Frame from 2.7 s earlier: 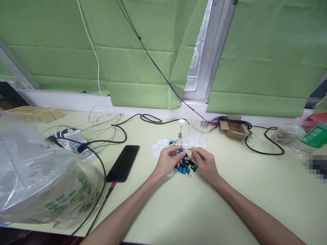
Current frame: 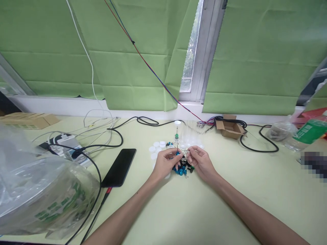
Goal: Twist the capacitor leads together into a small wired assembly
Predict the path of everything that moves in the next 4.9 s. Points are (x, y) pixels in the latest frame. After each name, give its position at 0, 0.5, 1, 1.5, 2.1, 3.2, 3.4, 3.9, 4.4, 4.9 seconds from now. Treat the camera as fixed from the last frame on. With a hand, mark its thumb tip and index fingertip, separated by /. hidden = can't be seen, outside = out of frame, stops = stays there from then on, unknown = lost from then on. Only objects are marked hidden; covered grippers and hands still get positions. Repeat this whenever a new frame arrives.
right hand: (191, 149)/(189, 151) (190, 151)/(188, 156) (192, 151)/(191, 158) (191, 153)/(190, 155) (191, 156)/(189, 152) (192, 155)/(190, 150) (192, 155)/(190, 152) (192, 154)/(189, 152) (192, 154)/(191, 159) (192, 155)/(188, 151)

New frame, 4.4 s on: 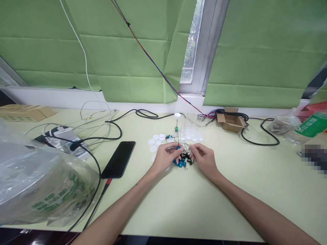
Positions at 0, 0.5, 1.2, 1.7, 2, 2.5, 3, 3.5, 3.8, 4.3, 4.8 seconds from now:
right hand: (191, 147)/(189, 152) (191, 147)/(187, 144) (190, 149)/(188, 146) (191, 146)/(189, 149) (192, 144)/(191, 153) (194, 143)/(191, 150) (190, 148)/(189, 145) (191, 147)/(190, 151) (191, 148)/(191, 153) (189, 149)/(187, 146) (189, 149)/(187, 145)

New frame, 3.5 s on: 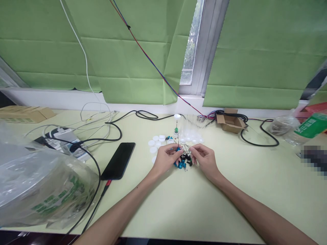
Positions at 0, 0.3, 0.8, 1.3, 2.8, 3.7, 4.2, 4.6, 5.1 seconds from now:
right hand: (191, 148)/(190, 152) (191, 149)/(190, 154) (189, 150)/(186, 147) (189, 150)/(187, 146) (191, 148)/(191, 148) (190, 149)/(190, 150) (190, 149)/(192, 157) (190, 149)/(189, 151) (189, 151)/(187, 149)

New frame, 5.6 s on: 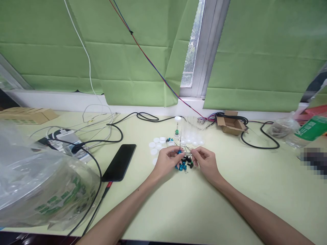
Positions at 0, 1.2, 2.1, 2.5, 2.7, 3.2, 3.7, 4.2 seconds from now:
right hand: (192, 149)/(192, 157) (193, 149)/(192, 155) (193, 148)/(198, 160) (193, 148)/(193, 156) (191, 151)/(190, 147) (191, 151)/(192, 154) (192, 151)/(194, 158) (192, 152)/(195, 161)

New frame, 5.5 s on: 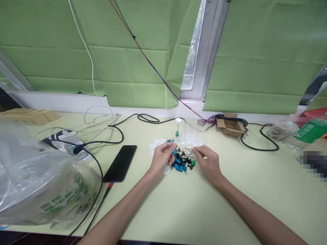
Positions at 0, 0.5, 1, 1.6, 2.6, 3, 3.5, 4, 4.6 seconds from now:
blue capacitor assembly with twisted leads: (174, 149) (173, 150) (173, 150) (173, 152) (175, 152) (177, 152) (179, 152) stops
left hand: (178, 144)/(177, 147) (179, 147)/(177, 150) (179, 147)/(176, 150) (175, 145)/(169, 143) (180, 147)/(178, 150) (179, 148)/(177, 149) (181, 149)/(179, 149) (182, 149)/(180, 150) (184, 150)/(181, 150)
right hand: (194, 150)/(192, 152) (192, 151)/(190, 153) (192, 150)/(196, 157) (186, 157)/(186, 158) (187, 158)/(186, 160) (188, 156)/(187, 156) (189, 155)/(187, 151) (189, 155)/(187, 151) (189, 157)/(185, 153)

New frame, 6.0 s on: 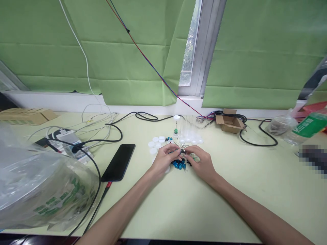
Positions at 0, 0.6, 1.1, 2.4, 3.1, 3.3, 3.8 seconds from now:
right hand: (187, 155)/(184, 151) (187, 153)/(184, 150) (188, 153)/(185, 151) (189, 152)/(187, 150) (190, 150)/(188, 157) (189, 151)/(187, 147) (188, 152)/(187, 154)

